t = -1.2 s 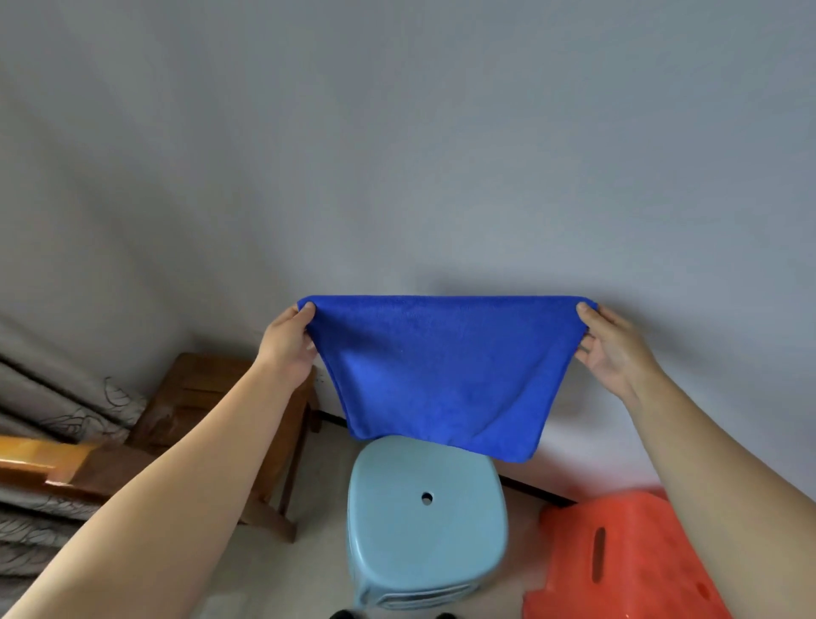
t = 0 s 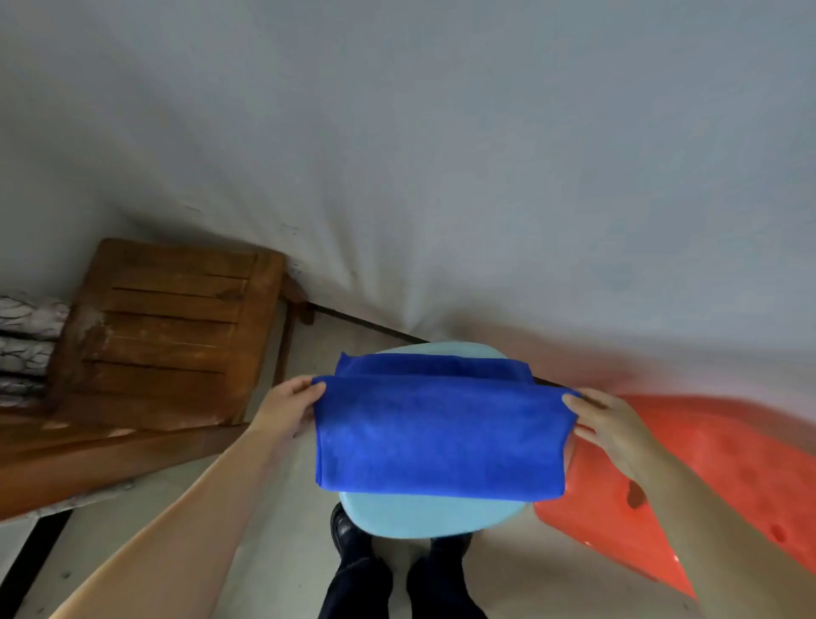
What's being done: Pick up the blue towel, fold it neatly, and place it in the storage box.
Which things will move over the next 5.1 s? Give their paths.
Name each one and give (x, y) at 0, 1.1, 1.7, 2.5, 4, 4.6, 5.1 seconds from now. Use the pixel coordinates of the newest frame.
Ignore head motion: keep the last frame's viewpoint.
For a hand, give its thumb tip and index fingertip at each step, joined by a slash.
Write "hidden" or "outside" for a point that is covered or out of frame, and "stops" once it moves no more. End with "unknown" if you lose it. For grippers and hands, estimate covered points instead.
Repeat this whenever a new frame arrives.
blue towel with white tag: (441, 429) (397, 406) (368, 407) (458, 428) hidden hidden hidden
left hand: (324, 388)/(333, 388) (338, 411)/(350, 419) (334, 393)/(340, 409) (437, 395)/(455, 401) unknown
right hand: (563, 399)/(556, 394) (433, 393)/(437, 366) (375, 408)/(379, 390) (520, 430)/(486, 416) unknown

